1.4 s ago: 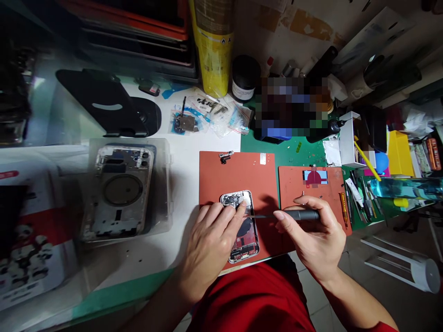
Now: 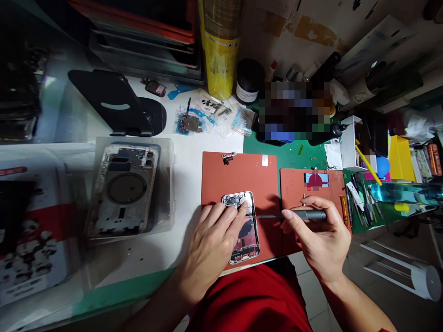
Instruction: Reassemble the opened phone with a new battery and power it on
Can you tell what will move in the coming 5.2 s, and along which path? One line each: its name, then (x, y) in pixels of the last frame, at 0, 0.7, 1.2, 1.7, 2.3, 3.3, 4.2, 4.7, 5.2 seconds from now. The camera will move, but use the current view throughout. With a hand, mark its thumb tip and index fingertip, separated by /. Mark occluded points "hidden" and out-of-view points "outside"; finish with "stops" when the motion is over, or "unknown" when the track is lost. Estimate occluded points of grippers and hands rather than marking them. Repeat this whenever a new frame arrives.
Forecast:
left hand: (241, 219)/(249, 203) (234, 224)/(248, 204) (235, 224)/(247, 205) (230, 217)/(245, 199) (240, 209)/(247, 195) stops
right hand: (286, 214)/(302, 204) (287, 219)/(305, 207) (288, 217)/(303, 205) (281, 220)/(295, 210) (278, 215)/(290, 211) (279, 216)/(291, 211) (282, 214)/(297, 207) (281, 215)/(295, 207) (279, 214)/(289, 210)

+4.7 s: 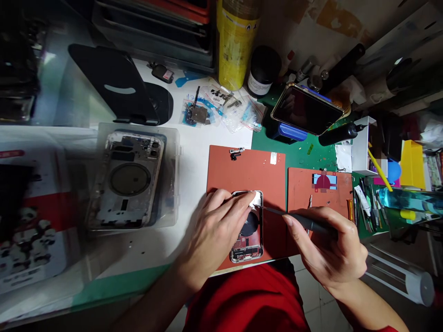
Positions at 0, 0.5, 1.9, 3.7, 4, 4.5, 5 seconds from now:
dark gray screwdriver: (302, 220) (298, 219) (280, 225) (302, 187) (301, 187) (278, 220) (283, 227)
right hand: (290, 217)/(307, 210) (288, 216)/(300, 212) (272, 223)/(270, 214) (302, 190)/(313, 182) (300, 192)/(311, 183) (285, 224)/(288, 208) (289, 228)/(294, 214)

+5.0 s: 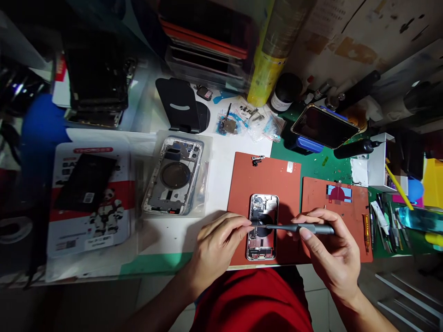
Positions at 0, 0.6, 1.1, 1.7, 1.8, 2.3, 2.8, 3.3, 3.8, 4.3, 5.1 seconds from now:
dark gray screwdriver: (299, 228) (298, 229) (302, 236) (305, 237) (309, 236) (310, 227) (309, 226) (306, 227) (290, 228) stops
left hand: (247, 224)/(251, 227) (247, 224)/(251, 228) (247, 224)/(251, 226) (250, 226)/(252, 226) (252, 229)/(252, 225) (267, 244)/(269, 235) (268, 243)/(268, 234) (266, 244)/(268, 233) (258, 243)/(262, 241) (261, 243)/(259, 243) (261, 242)/(258, 242)
right hand: (305, 230)/(309, 217) (304, 232)/(309, 219) (302, 242)/(312, 225) (303, 243)/(316, 228) (308, 243)/(322, 229) (308, 234)/(316, 220) (306, 233)/(314, 219) (302, 233)/(306, 217) (291, 236)/(281, 224) (291, 230)/(285, 221) (287, 226)/(285, 221)

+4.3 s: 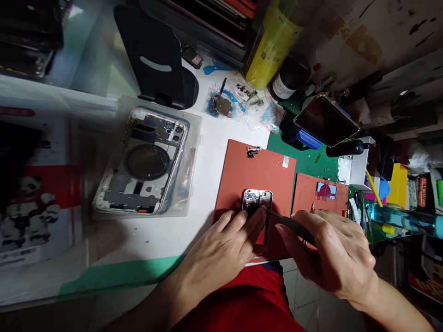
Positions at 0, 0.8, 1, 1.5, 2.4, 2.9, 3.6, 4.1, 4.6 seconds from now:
dark gray screwdriver: (292, 225) (294, 226) (296, 226) (333, 216) (304, 205) stops
silver screwdriver with red cap: (312, 207) (312, 207) (312, 207) (312, 207) (337, 222) (315, 165) (313, 173) (285, 217) (292, 227)
left hand: (250, 240)/(249, 241) (251, 240)/(247, 240) (251, 240)/(246, 241) (262, 244)/(263, 219) (264, 242)/(267, 215) (263, 244)/(267, 219) (245, 235)/(260, 224) (244, 227)/(253, 230) (242, 226)/(250, 232)
right hand: (292, 231)/(287, 223) (287, 228)/(287, 223) (288, 227)/(286, 223) (320, 225)/(337, 227) (337, 225)/(338, 223) (323, 160)/(341, 154) (320, 172)/(335, 164) (292, 214)/(300, 203) (292, 226)/(309, 215)

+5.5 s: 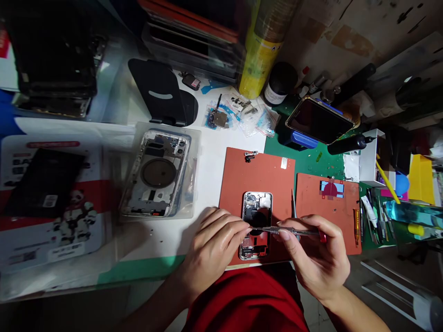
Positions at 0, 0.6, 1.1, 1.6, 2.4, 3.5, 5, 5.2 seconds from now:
silver screwdriver with red cap: (291, 231) (305, 216) (299, 204) (296, 202) (290, 203) (292, 200) stops
left hand: (244, 227)/(249, 231) (253, 235)/(259, 224) (260, 240)/(267, 218) (260, 239)/(267, 218) (262, 240)/(264, 223) (266, 243)/(267, 223) stops
right hand: (283, 235)/(303, 220) (298, 220)/(325, 210) (289, 206)/(298, 196) (289, 204)/(291, 194) (286, 202)/(284, 204) (287, 198)/(281, 198) (289, 197)/(282, 201) (286, 199)/(281, 202)

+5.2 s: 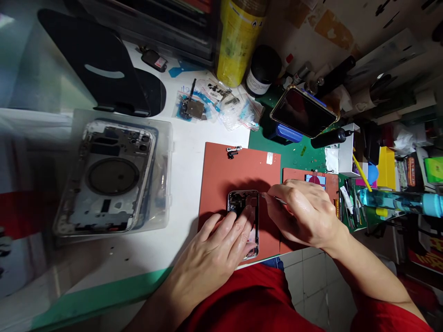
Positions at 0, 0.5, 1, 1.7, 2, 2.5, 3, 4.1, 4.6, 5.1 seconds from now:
dark gray screwdriver: hidden hidden hidden (281, 215) (279, 212) (326, 226) (288, 240) (288, 236) (282, 220) (280, 223)
silver screwdriver with red cap: (278, 198) (278, 198) (278, 198) (308, 212) (304, 210) stops
left hand: (254, 242)/(252, 222) (254, 241)/(252, 220) (253, 241)/(253, 220) (253, 239)/(258, 217) (253, 241)/(256, 218) (253, 242)/(255, 218) (248, 242)/(250, 224) (248, 242)/(250, 228) (238, 241)/(242, 238) (239, 241)/(244, 236)
right hand: (273, 198)/(268, 202) (272, 197)/(268, 202) (272, 198)/(268, 201) (305, 221)/(306, 220) (284, 231)/(286, 224) (338, 230)/(348, 222) (279, 241)/(301, 240) (278, 235)/(299, 231) (275, 230)/(267, 206) (280, 233)/(266, 220)

